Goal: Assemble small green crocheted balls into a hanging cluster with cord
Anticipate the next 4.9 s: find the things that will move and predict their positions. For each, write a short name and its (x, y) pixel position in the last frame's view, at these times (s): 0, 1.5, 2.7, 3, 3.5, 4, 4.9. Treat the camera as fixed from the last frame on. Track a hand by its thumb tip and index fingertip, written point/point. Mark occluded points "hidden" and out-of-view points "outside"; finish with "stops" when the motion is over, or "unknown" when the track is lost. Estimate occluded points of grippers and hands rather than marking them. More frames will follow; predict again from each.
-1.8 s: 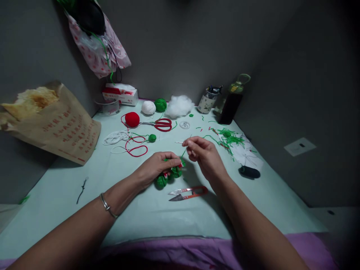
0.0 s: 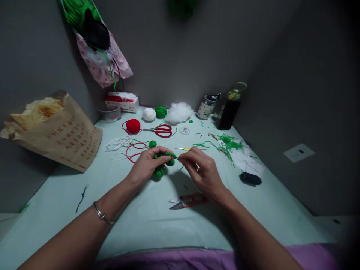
green crocheted ball cluster: (163, 165) (169, 176) (160, 174) (161, 176) (161, 180) (157, 169) (161, 181)
orange thread snips: (189, 201) (189, 201) (189, 201) (189, 201) (189, 201) (178, 200) (177, 166)
metal yarn needle: (178, 158) (180, 155) hidden hidden hidden (191, 161) (191, 161)
left hand: (173, 157)/(172, 156) (181, 167)/(177, 172) (174, 160)/(170, 167) (175, 166)/(172, 172) (176, 163)/(176, 166) (165, 147)/(166, 149) (174, 155)/(180, 159)
right hand: (183, 160)/(179, 164) (180, 159)/(181, 161) (192, 157)/(193, 160) (182, 159)/(178, 156) (183, 157)/(182, 155) (187, 206)/(185, 202) (181, 169)/(173, 165)

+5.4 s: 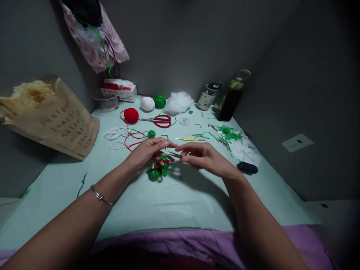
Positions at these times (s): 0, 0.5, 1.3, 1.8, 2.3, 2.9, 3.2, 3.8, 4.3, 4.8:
small green crocheted ball: (151, 134) (151, 134) (151, 134) (151, 134) (166, 139) (188, 145) (165, 148) hidden hidden hidden
orange thread snips: (178, 155) (174, 178) (185, 173) stops
metal yarn needle: (189, 149) (189, 149) hidden hidden hidden hidden (180, 138) (179, 142) (175, 145) (175, 145)
left hand: (172, 142)/(177, 146) (171, 140)/(174, 144) (147, 130)/(148, 127) (147, 138)/(150, 132) (174, 147)/(174, 143) (162, 131)/(164, 142) (160, 128)/(165, 136) (173, 150)/(181, 142) (172, 150)/(181, 139) (170, 151)/(180, 139)
right hand: (183, 158)/(176, 153) (164, 174)/(165, 160) (190, 149)/(192, 151) (187, 149)/(184, 150) (171, 158)/(170, 160) (186, 142)/(185, 144) (183, 143)/(184, 143) (180, 144)/(182, 147) (177, 147)/(174, 150) (178, 146)/(174, 151)

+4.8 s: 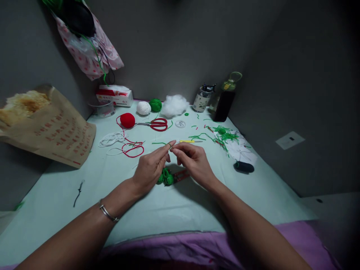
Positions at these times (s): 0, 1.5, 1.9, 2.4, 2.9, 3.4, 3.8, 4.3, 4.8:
green crocheted ball cluster: (165, 178) (165, 178) (165, 178) (165, 178) (165, 178) (165, 178) (165, 178) (163, 176) (158, 161)
small green crocheted ball: hidden hidden (168, 154) (164, 158) (164, 158) (164, 157) (172, 158) (183, 160) (179, 158)
metal yarn needle: (171, 149) (172, 147) (173, 148) (170, 151) (171, 150) (173, 149) (176, 146) (196, 132) hidden
left hand: (167, 155)/(176, 142) (165, 154)/(173, 146) (164, 154)/(173, 146) (167, 149)/(165, 147) (168, 150)/(166, 154) (162, 145)/(158, 146) (172, 153)/(169, 156) (169, 175)/(175, 164) (169, 148)/(166, 149)
right hand: (174, 150)/(170, 154) (173, 150)/(171, 154) (171, 150)/(174, 156) (171, 152)/(171, 156) (173, 151)/(172, 157) (174, 149)/(173, 151) (178, 146)/(180, 148) (192, 134)/(193, 139) (184, 142)/(177, 138)

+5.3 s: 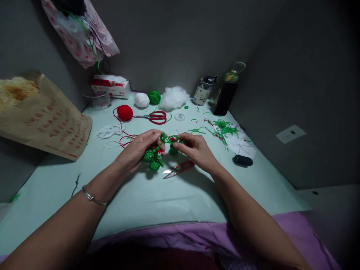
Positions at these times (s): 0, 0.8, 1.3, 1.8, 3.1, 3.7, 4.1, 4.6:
green crocheted ball cluster: (157, 152) (168, 156) (171, 154) (170, 152) stops
small green crocheted ball: (174, 150) (180, 150) (183, 151) (188, 148) hidden hidden hidden hidden
metal yarn needle: hidden hidden (186, 128) (187, 123) (173, 142) (173, 143) hidden hidden
left hand: (165, 134)/(165, 138) (174, 149)/(173, 144) (174, 147)/(178, 151) (173, 146)/(174, 144) (173, 146)/(175, 143) (173, 146)/(176, 141) stops
right hand: (173, 145)/(173, 145) (172, 144)/(174, 146) (182, 134)/(182, 138) (189, 130)/(186, 131) (175, 141)/(173, 142) (175, 142)/(172, 143) (173, 143)/(171, 142) (175, 140)/(175, 140)

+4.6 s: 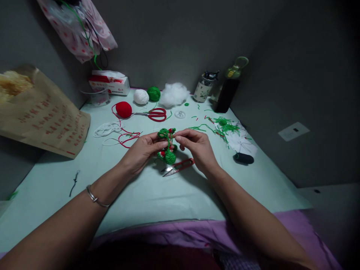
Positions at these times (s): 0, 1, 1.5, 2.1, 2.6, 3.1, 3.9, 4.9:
green crocheted ball cluster: (168, 148) (167, 147) (166, 147) (165, 159) (168, 161) (172, 171) (172, 166) (172, 145)
left hand: (171, 143)/(174, 136) (172, 143)/(173, 137) (172, 143)/(171, 138) (175, 149)/(172, 145) (177, 152)/(171, 148) (180, 160)/(177, 164) (175, 164)/(177, 155) (170, 144)/(171, 136)
right hand: (175, 138)/(174, 137) (174, 137)/(170, 140) (169, 139)/(173, 150) (172, 141)/(167, 140) (178, 139)/(179, 141) (181, 137)/(185, 142) (188, 129)/(189, 132) (188, 128)/(189, 130)

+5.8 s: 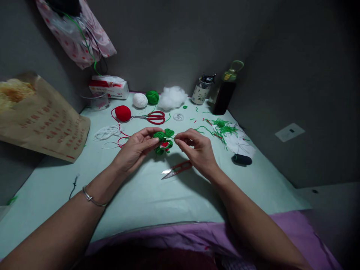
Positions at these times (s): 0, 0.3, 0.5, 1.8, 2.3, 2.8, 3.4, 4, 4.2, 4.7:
green crocheted ball cluster: (164, 141) (163, 142) (163, 142) (166, 151) (167, 157) (172, 163) (172, 160) (171, 165) stops
metal yarn needle: (173, 139) (175, 138) (174, 139) hidden hidden hidden (192, 124) (179, 132) (176, 134) (175, 136)
left hand: (163, 139)/(162, 132) (161, 138)/(163, 131) (162, 138)/(164, 131) (167, 145)/(167, 136) (173, 151)/(172, 147) (177, 157)/(178, 152) (175, 149)/(175, 148) (173, 148)/(175, 145) (172, 148)/(171, 148) (171, 147)/(169, 150)
right hand: (176, 140)/(174, 142) (179, 140)/(177, 143) (179, 141)/(177, 144) (171, 144)/(172, 145) (172, 146)/(172, 149) (180, 133)/(183, 141) (188, 128)/(188, 127) (176, 137)/(176, 139) (172, 139)/(172, 141) (172, 140)/(171, 144)

